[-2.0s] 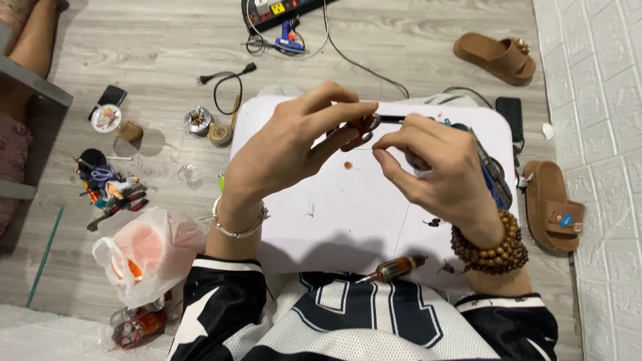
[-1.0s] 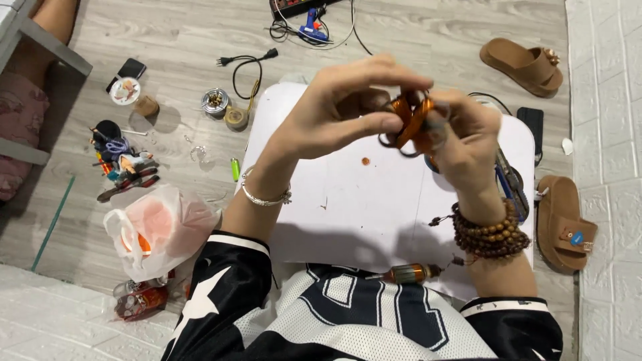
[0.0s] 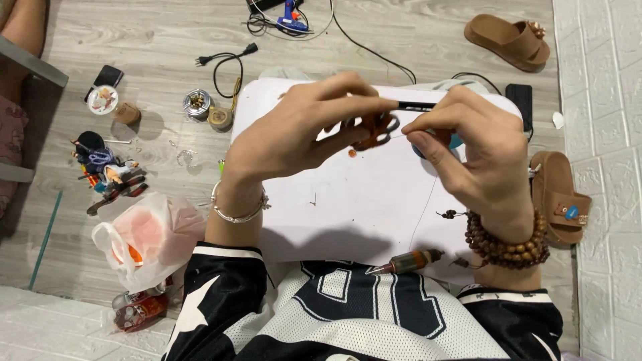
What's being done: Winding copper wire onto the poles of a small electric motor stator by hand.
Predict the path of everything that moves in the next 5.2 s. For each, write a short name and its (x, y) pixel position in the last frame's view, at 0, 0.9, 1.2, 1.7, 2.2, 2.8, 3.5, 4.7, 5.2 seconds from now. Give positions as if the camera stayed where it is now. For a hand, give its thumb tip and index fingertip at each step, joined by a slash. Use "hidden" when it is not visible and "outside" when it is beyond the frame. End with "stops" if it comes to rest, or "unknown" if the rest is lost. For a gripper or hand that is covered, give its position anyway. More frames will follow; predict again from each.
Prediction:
gray six-ring stator core wound with copper: (371, 128) (371, 63) (370, 58) (362, 135) (382, 86) (370, 86) (390, 159) (402, 154) (383, 83)
thin copper wire strand: (401, 134) (373, 106) (376, 112) (407, 113) (394, 117) (378, 122) (408, 120) (418, 126) (381, 118)
left hand: (371, 127)/(395, 104) (359, 74)/(352, 29) (360, 64)/(363, 30) (365, 130)/(386, 116) (372, 93)/(378, 56) (369, 88)/(384, 61) (380, 159)/(407, 132) (394, 157)/(422, 140) (372, 99)/(365, 51)
right hand: (407, 129)/(410, 128) (379, 120)/(358, 121) (377, 135)/(366, 134) (421, 100)/(419, 111) (377, 120)/(374, 131) (386, 126)/(386, 124) (410, 121)/(403, 114) (426, 117)/(424, 116) (383, 121)/(378, 135)

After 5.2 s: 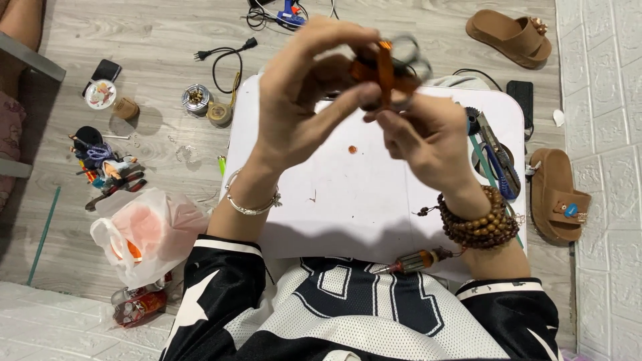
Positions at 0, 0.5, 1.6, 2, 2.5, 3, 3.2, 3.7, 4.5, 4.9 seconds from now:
gray six-ring stator core wound with copper: (389, 72) (384, 52) (388, 145) (382, 65) (378, 54) (391, 144) (399, 144) (390, 64) hidden hidden
thin copper wire strand: (385, 110) (381, 116) (410, 119) (376, 103) (385, 114) (412, 127) (420, 108) (385, 101) (381, 140) (374, 145)
left hand: (377, 89)/(372, 39) (375, 64)/(365, 27) (377, 142)/(408, 116) (367, 71)/(366, 27) (368, 60)/(371, 26) (385, 141)/(411, 123) (390, 147)/(415, 122) (378, 69)/(379, 24) (349, 51)/(326, 77) unknown
right hand: (387, 113)/(382, 128) (379, 135)/(371, 133) (416, 113)/(413, 114) (381, 112)/(366, 116) (386, 129)/(383, 127) (424, 119)/(419, 117) (431, 104)/(427, 100) (385, 104)/(372, 106) (415, 180)/(414, 149) (439, 302)/(459, 312)

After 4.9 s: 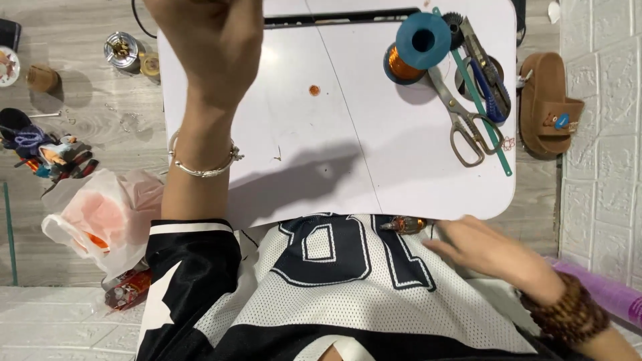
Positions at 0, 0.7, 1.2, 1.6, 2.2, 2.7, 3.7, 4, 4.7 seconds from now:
gray six-ring stator core wound with copper: hidden hidden outside outside (250, 61) (354, 131) (356, 130) (359, 127) (346, 130)
metal motor armature with shaft: (406, 225) (404, 228) (444, 154) (504, 97) (469, 94) (414, 120) (380, 121) (388, 112) (396, 110)
thin copper wire strand: (323, 89) (315, 98) hidden hidden hidden (369, 175) (375, 179) (382, 178) (377, 167)
right hand: (423, 245)/(444, 250) (414, 245)/(416, 242) (454, 179)/(455, 155) (488, 125)/(489, 108) (457, 113)/(458, 96) (422, 133)/(425, 116) (391, 141)/(390, 110) (395, 137)/(407, 102) (398, 134)/(407, 99)

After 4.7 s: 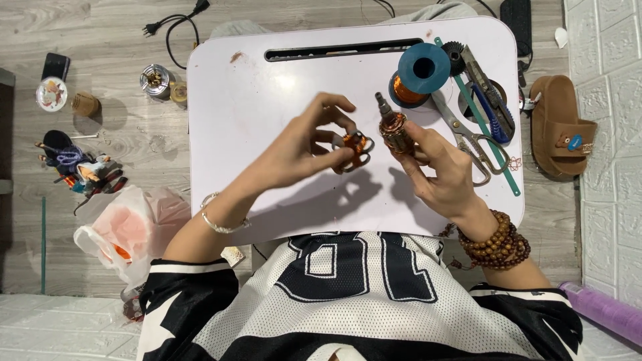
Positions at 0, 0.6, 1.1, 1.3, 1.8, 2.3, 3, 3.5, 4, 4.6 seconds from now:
gray six-ring stator core wound with copper: (352, 151) (341, 127) (339, 120) stops
metal motor armature with shaft: (396, 133) (403, 130) (403, 124) (401, 128) (393, 137) (392, 136) (387, 137) (386, 139) (389, 142) (390, 145)
thin copper wire strand: (381, 186) (372, 160) hidden hidden hidden hidden hidden hidden hidden hidden
left hand: (351, 151)/(355, 107) (337, 119)/(344, 105) (357, 16)/outside (349, 35)/outside (374, 143)/(384, 120) (379, 146)/(388, 118) (377, 151)/(382, 116) (374, 146)/(378, 119) (374, 150)/(379, 128) (368, 153)/(373, 136)
right hand: (402, 155)/(409, 123) (406, 148)/(420, 115) (408, 148)/(423, 114) (409, 145)/(411, 123) (406, 155)/(386, 143) (407, 152)/(392, 139) (405, 154)/(386, 139) (402, 147)/(396, 135) (407, 143)/(403, 133) (408, 150)/(407, 137)

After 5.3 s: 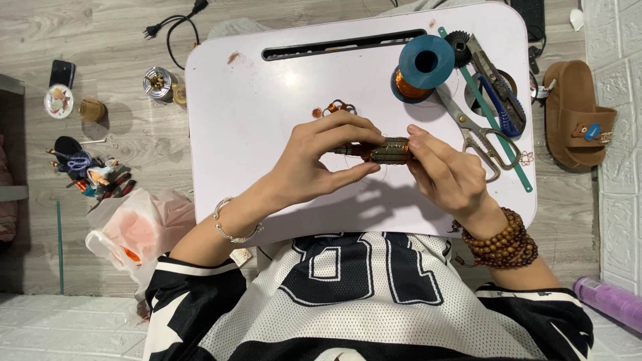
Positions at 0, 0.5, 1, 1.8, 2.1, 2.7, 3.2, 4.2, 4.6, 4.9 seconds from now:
gray six-ring stator core wound with copper: (339, 111) (339, 111) (339, 111) (339, 111) (335, 109) (326, 105) (273, 51) (265, 149) (288, 98) (263, 79)
metal motor armature with shaft: (390, 150) (388, 147) (418, 123) (401, 194) stops
thin copper wire strand: hidden hidden (385, 157) (396, 120) (393, 126) (387, 140) (331, 95) (337, 101) stops
left hand: (379, 162)/(383, 141) (380, 157)/(388, 142) (382, 163)/(382, 145) (394, 160)/(399, 155) (374, 142)/(380, 130) (344, 115)/(330, 96) (309, 59)/(299, 16) (325, 139)/(340, 122) (326, 97)/(311, 76) (302, 76)/(285, 49)
right hand: (409, 152)/(407, 141) (410, 146)/(401, 138) (426, 138)/(441, 112) (436, 197)/(417, 184) (426, 196)/(412, 183) (433, 182)/(433, 150) (341, 107)/(330, 104) (338, 92)/(337, 95) (342, 109)/(334, 109) (334, 119)/(325, 120)

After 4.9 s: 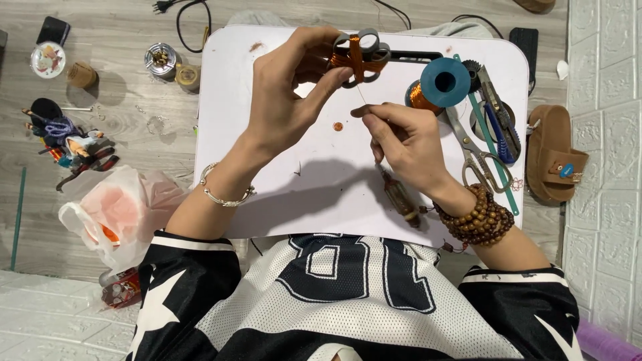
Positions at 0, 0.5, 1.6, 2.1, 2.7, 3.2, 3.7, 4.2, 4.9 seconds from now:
gray six-ring stator core wound with copper: (358, 58) (348, 99) (344, 56) (377, 45) (354, 25) (339, 110) (358, 131) (351, 105) (327, 78)
metal motor armature with shaft: (399, 198) (399, 198) (321, 193) (323, 214) stops
thin copper wire strand: (364, 102) (370, 93) (341, 114) (356, 118) (359, 105) (360, 96) (367, 97) (363, 103) (357, 112)
left hand: (351, 70)/(341, 41) (339, 97)/(352, 80) (333, 62)/(332, 43) (368, 54)/(363, 28) (339, 43)/(339, 8) (339, 105)/(346, 89) (353, 129)/(363, 118) (343, 106)/(347, 90) (324, 81)/(327, 61)
right hand: (366, 118)/(354, 118) (380, 93)/(372, 93) (330, 209)/(341, 192) (349, 205)/(353, 166) (365, 105)/(351, 97) (364, 95)/(360, 95) (371, 85)/(364, 91) (372, 90)/(364, 101) (365, 118)/(360, 119)

